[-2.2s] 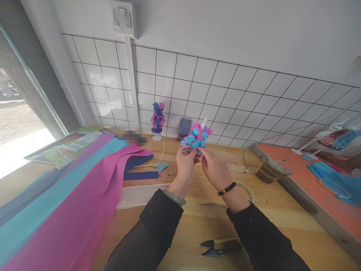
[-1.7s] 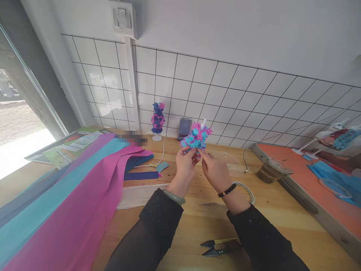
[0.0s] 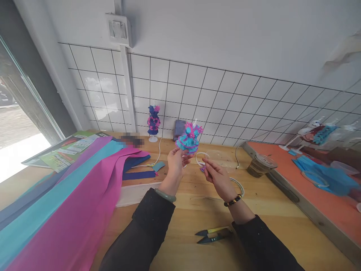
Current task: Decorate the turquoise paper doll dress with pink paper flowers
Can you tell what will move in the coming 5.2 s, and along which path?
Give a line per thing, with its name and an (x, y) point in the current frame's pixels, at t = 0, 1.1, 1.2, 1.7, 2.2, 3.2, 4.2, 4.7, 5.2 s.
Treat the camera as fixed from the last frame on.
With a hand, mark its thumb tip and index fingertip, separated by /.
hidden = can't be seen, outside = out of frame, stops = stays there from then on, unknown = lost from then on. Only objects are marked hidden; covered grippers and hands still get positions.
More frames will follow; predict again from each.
pink paper flower: hidden (167, 189) (167, 185) (188, 166) (191, 160) (190, 145) (188, 144) stops
left hand: (184, 150)/(180, 149) (156, 151)/(153, 148) (158, 151)/(155, 149) (187, 165)/(187, 152) (191, 160)/(187, 146) (189, 147)/(176, 141) (189, 147)/(180, 139) stops
right hand: (207, 164)/(202, 159) (170, 187)/(162, 177) (171, 184)/(166, 171) (190, 167)/(191, 156) (195, 161)/(198, 150) (195, 145)/(203, 141) (191, 144)/(200, 140) stops

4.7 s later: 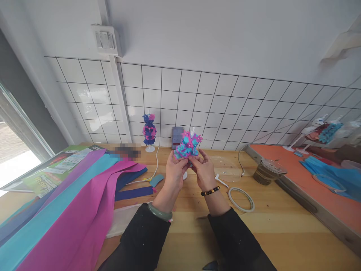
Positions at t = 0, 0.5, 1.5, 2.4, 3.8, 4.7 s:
pink paper flower: (187, 156) (187, 156) (188, 157) (194, 158) (189, 158) (189, 158)
left hand: (189, 160)/(175, 150) (188, 159)/(177, 150) (188, 159)/(176, 150) (188, 159)/(175, 152) (150, 178)/(159, 179) (164, 191)/(163, 181)
right hand: (191, 156)/(199, 149) (191, 156)/(197, 150) (192, 156)/(196, 150) (202, 160)/(205, 154) (210, 192)/(198, 198) (209, 194)/(212, 200)

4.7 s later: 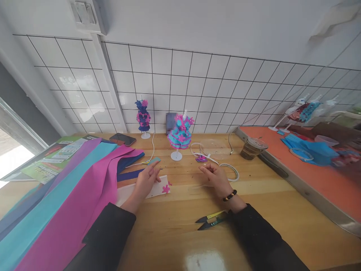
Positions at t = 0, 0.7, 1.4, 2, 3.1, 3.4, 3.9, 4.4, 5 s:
short white tape strip: hidden hidden (186, 184) (184, 188) (179, 195) (180, 194) (183, 192) (183, 198) (183, 189)
left hand: (161, 169)/(159, 161) (162, 170)/(164, 167) (187, 184)/(185, 180) (187, 190)/(183, 176) (187, 186)/(182, 176) (187, 187)/(182, 176) (188, 188)/(185, 180) (187, 188)/(188, 186) (183, 185)/(185, 189)
right hand: (200, 168)/(203, 173) (218, 187)/(207, 181) (196, 181)/(188, 182) (196, 179)/(192, 168) (189, 188)/(180, 177) (189, 187)/(183, 173) (190, 182)/(191, 165) (189, 184)/(189, 167) (192, 179)/(190, 170)

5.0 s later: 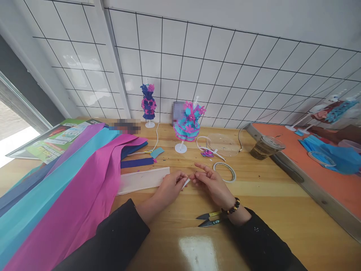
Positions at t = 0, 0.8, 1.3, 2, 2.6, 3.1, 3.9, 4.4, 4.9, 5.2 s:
black and yellow thread snips: (212, 219) (211, 215) (210, 197) (202, 192) (202, 193) (203, 195) (202, 213) (211, 222) stops
thin white tape roll: (224, 172) (224, 172) (224, 172) (224, 172) (224, 172) (224, 172) (224, 172) (224, 172) (240, 176) (247, 174)
short white tape strip: (186, 184) (182, 193) (184, 195) (185, 194) (184, 195) (181, 197) (179, 212) (186, 202) (190, 196) (186, 194)
left hand: (186, 179)/(188, 184) (187, 179)/(186, 182) (189, 179)/(189, 182) (190, 182)/(191, 188) (189, 182)/(191, 186) (189, 179)/(189, 170) (192, 193)/(190, 170) (189, 185)/(186, 167) (186, 180)/(185, 168) (186, 180)/(186, 172)
right hand: (197, 174)/(195, 165) (229, 224)/(214, 212) (213, 203)/(208, 193) (202, 196)/(202, 193) (204, 196)/(206, 200) (205, 203)/(204, 191) (214, 222)/(203, 208) (224, 204)/(216, 194) (241, 186)/(238, 186) (243, 179)/(242, 178)

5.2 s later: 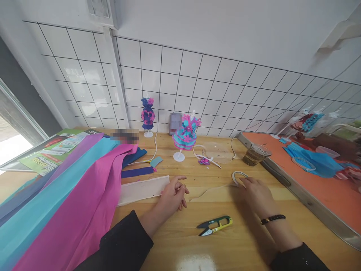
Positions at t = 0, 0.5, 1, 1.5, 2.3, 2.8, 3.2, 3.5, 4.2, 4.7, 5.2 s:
short white tape strip: (187, 201) (183, 186) (186, 187) (186, 188) (188, 186) (188, 184) (187, 185) (187, 184) (187, 183) (188, 182) (186, 185)
left hand: (186, 187)/(186, 179) (182, 189)/(183, 184) (185, 192)/(187, 186) (186, 194)/(189, 185) (189, 190)/(188, 180) (186, 183)/(189, 187) (189, 183)/(185, 187) (188, 183)/(186, 188) (186, 182)/(190, 190) (185, 181)/(187, 189) (186, 182)/(191, 190)
right hand: (239, 185)/(237, 183) (193, 181)/(188, 176) (190, 188)/(186, 182) (192, 185)/(187, 183) (193, 184)/(189, 185) (193, 185)/(187, 183) (191, 188)/(183, 185) (190, 186)/(185, 184) (190, 187)/(184, 181) (192, 182)/(189, 182) (188, 188)/(191, 191)

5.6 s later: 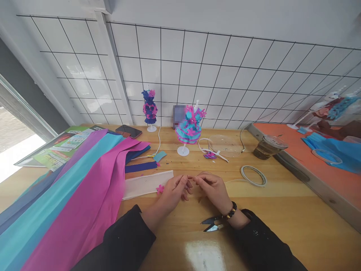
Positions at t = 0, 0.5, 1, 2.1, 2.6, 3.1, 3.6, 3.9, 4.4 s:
left hand: (187, 176)/(193, 184) (193, 182)/(194, 177) (190, 180)/(195, 181) (188, 179)/(191, 192) (186, 175)/(192, 189) (185, 174)/(192, 186) (184, 173)/(192, 185) (186, 174)/(192, 186) (188, 177)/(192, 191)
right hand: (196, 178)/(195, 185) (200, 172)/(191, 186) (198, 175)/(189, 187) (192, 181)/(189, 184) (193, 182)/(187, 180) (194, 184)/(185, 180) (194, 183)/(186, 181) (194, 182)/(187, 179) (193, 183)/(187, 182)

